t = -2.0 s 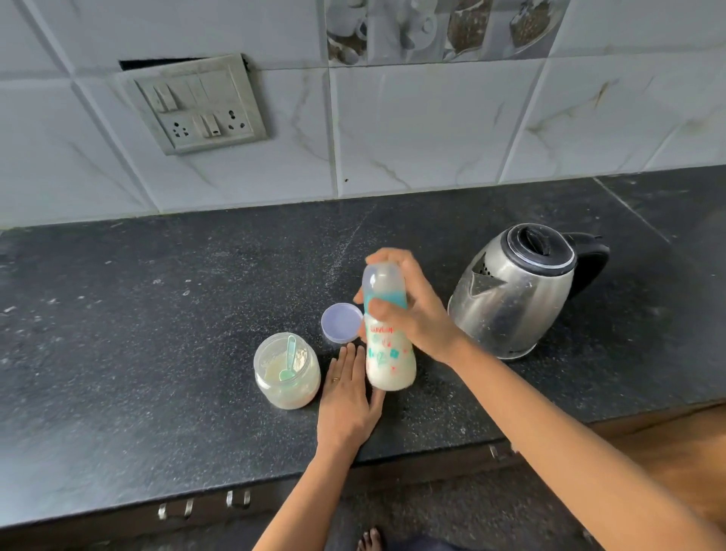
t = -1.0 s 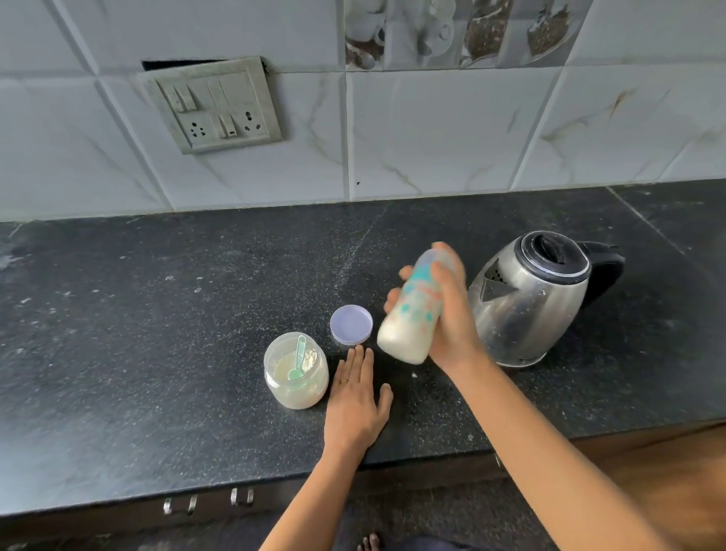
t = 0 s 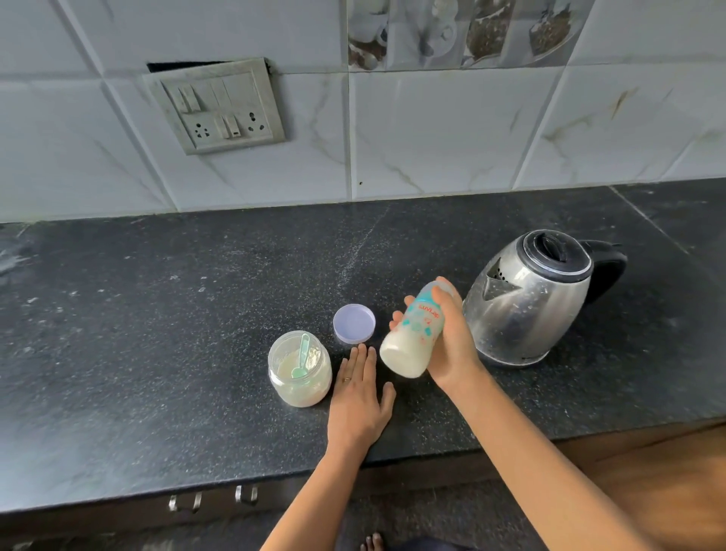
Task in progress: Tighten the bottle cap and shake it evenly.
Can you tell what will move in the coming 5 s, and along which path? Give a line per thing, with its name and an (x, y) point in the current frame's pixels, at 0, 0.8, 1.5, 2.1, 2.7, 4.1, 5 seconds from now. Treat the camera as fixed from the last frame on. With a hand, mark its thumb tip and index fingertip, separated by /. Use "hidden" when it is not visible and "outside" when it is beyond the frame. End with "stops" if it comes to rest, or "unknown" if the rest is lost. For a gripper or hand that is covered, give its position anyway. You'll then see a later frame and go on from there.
baby bottle with teal collar: (420, 331) (416, 309) (431, 311) (432, 326) (419, 314) (426, 325) (431, 306)
right hand: (426, 290)/(429, 280) (430, 290)/(408, 289) (436, 267)/(405, 273) (429, 279)/(413, 274) (432, 280)/(410, 280) (433, 287)/(405, 291) (431, 268)/(400, 274)

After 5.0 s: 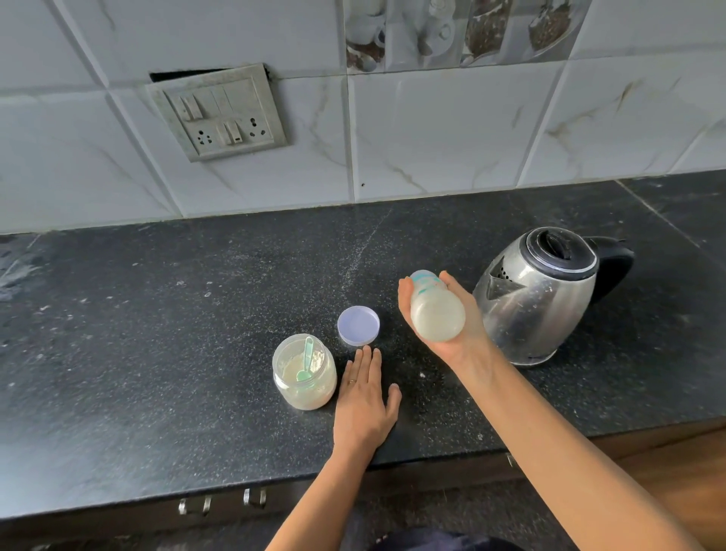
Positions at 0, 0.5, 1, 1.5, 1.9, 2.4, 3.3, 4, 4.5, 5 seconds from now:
baby bottle with teal collar: (434, 307) (426, 294) (433, 304) (430, 330) (435, 309) (416, 306) (415, 311) (425, 334) (434, 321) (435, 309)
right hand: (433, 269)/(403, 275) (425, 276)/(406, 286) (437, 270)/(407, 278) (427, 280)/(395, 287) (447, 273)/(413, 280) (430, 285)/(409, 265) (417, 272)/(395, 258) (417, 293)/(388, 281) (442, 288)/(399, 280) (448, 282)/(405, 268)

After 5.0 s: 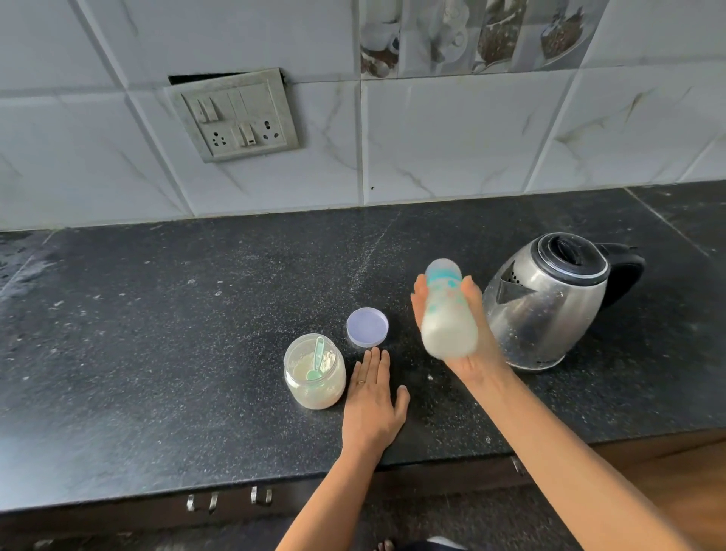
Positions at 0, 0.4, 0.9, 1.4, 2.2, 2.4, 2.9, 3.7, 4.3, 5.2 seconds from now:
baby bottle with teal collar: (447, 311) (434, 333) (426, 322) (420, 325) (424, 305) (425, 305) (425, 310) (440, 337) (453, 344) (450, 347)
right hand: (462, 284)/(417, 270) (439, 295)/(428, 256) (428, 296)/(422, 262) (426, 290)/(426, 274) (443, 283)/(418, 283) (445, 284)/(417, 284) (443, 291)/(412, 287) (438, 298)/(401, 307) (446, 292)/(410, 303) (430, 304)/(409, 306)

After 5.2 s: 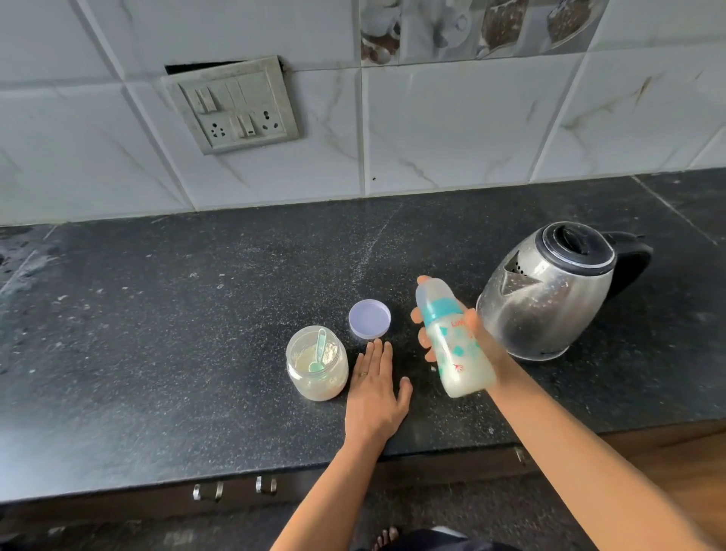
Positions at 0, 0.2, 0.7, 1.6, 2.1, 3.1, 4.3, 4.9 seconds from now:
baby bottle with teal collar: (453, 339) (455, 323) (439, 333) (427, 302) (428, 317) (445, 317) (440, 295) (433, 301)
right hand: (432, 295)/(411, 297) (452, 289)/(419, 281) (436, 300)/(421, 286) (433, 285)/(422, 274) (437, 293)/(420, 277) (466, 290)/(415, 285) (466, 276)/(431, 278) (462, 282)/(425, 278)

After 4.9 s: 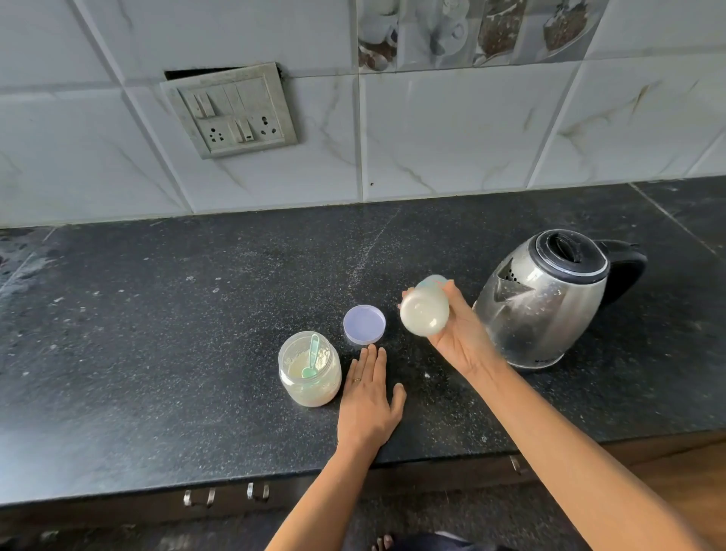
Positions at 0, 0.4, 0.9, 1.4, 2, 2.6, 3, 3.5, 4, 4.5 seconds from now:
baby bottle with teal collar: (425, 308) (442, 329) (440, 319) (428, 307) (434, 286) (423, 315) (413, 285) (420, 317) (429, 324) (430, 316)
right hand: (453, 290)/(419, 284) (438, 296)/(410, 285) (454, 291)/(410, 291) (454, 280)/(412, 282) (450, 276)/(422, 279) (425, 295)/(412, 259) (420, 291)/(426, 242) (432, 308)/(417, 251) (436, 310)/(432, 271) (425, 306)/(439, 270)

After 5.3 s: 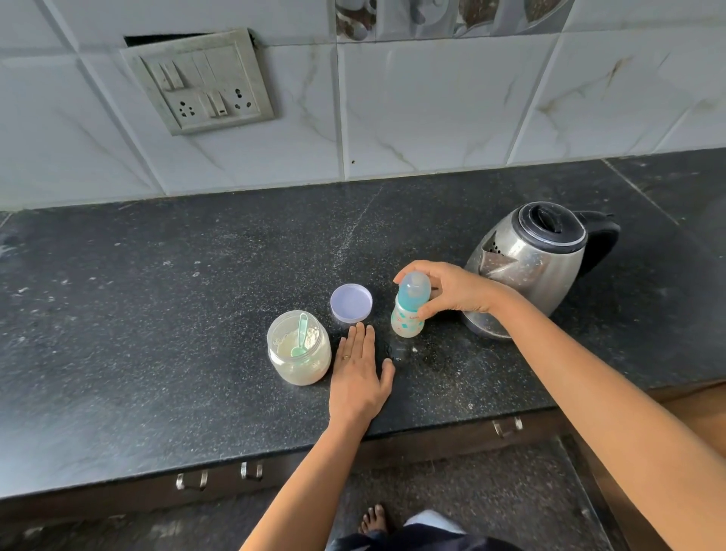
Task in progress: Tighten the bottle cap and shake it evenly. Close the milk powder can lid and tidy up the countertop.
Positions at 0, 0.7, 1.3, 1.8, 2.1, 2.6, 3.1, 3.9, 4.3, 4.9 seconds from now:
baby bottle with teal collar: (411, 306) (391, 314) (391, 314) (391, 314) (391, 314) (391, 314) (391, 314) (395, 284) stops
clear milk powder jar: (299, 349) (299, 349) (297, 346) (294, 355) (297, 349) (286, 353) (298, 349) (306, 297) stops
round lavender lid: (351, 303) (342, 304) (312, 303) (288, 336) (288, 329) (285, 329) (293, 328) (301, 275) stops
left hand: (386, 357)/(367, 326) (330, 346)/(265, 310) (320, 361)/(283, 321) (320, 360)/(280, 323) (320, 362)/(283, 325) (321, 364)/(280, 321) (318, 382)/(279, 343) (319, 321)/(289, 291) stops
right hand: (419, 318)/(399, 283) (342, 326)/(346, 277) (334, 325)/(270, 277) (284, 358)/(264, 324) (277, 346)/(309, 310) (267, 355)/(261, 311) (393, 365)/(405, 338) (386, 308)/(400, 277) (390, 312)/(414, 278) (492, 323)/(563, 300)

